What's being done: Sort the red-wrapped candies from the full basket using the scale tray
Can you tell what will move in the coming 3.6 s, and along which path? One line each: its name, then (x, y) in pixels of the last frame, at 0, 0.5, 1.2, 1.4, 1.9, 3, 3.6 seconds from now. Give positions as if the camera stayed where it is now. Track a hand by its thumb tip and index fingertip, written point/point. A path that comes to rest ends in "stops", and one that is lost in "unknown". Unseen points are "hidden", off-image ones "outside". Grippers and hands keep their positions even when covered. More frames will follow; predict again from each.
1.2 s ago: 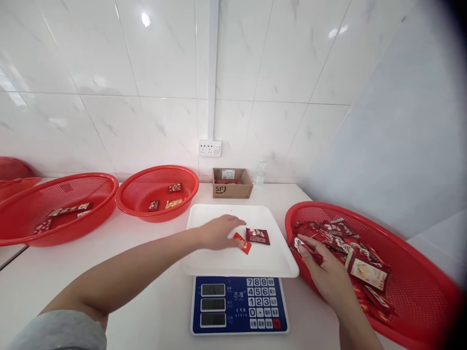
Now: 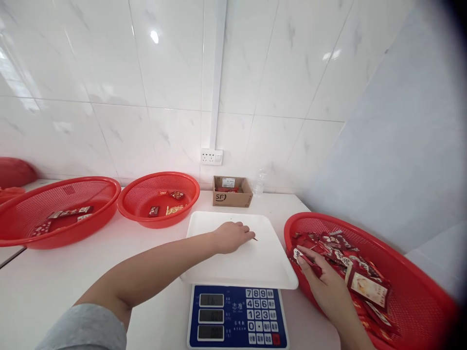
dark red candy packet: (252, 237) (176, 203) hidden hidden hidden hidden hidden
red candy packet with white label: (304, 258) (302, 256) (238, 255) stops
bunch of red and white candy packets: hidden hidden hidden hidden hidden (284, 225) (244, 240)
left hand: (237, 238)/(251, 238) (179, 202)/(179, 195) (170, 239)/(174, 234) (171, 240)/(176, 237) stops
right hand: (300, 255)/(297, 248) (296, 254)/(293, 248) (298, 251)/(289, 237) (307, 275)/(294, 256) (311, 245)/(311, 241) (283, 223)/(282, 214) (245, 236)/(245, 218)

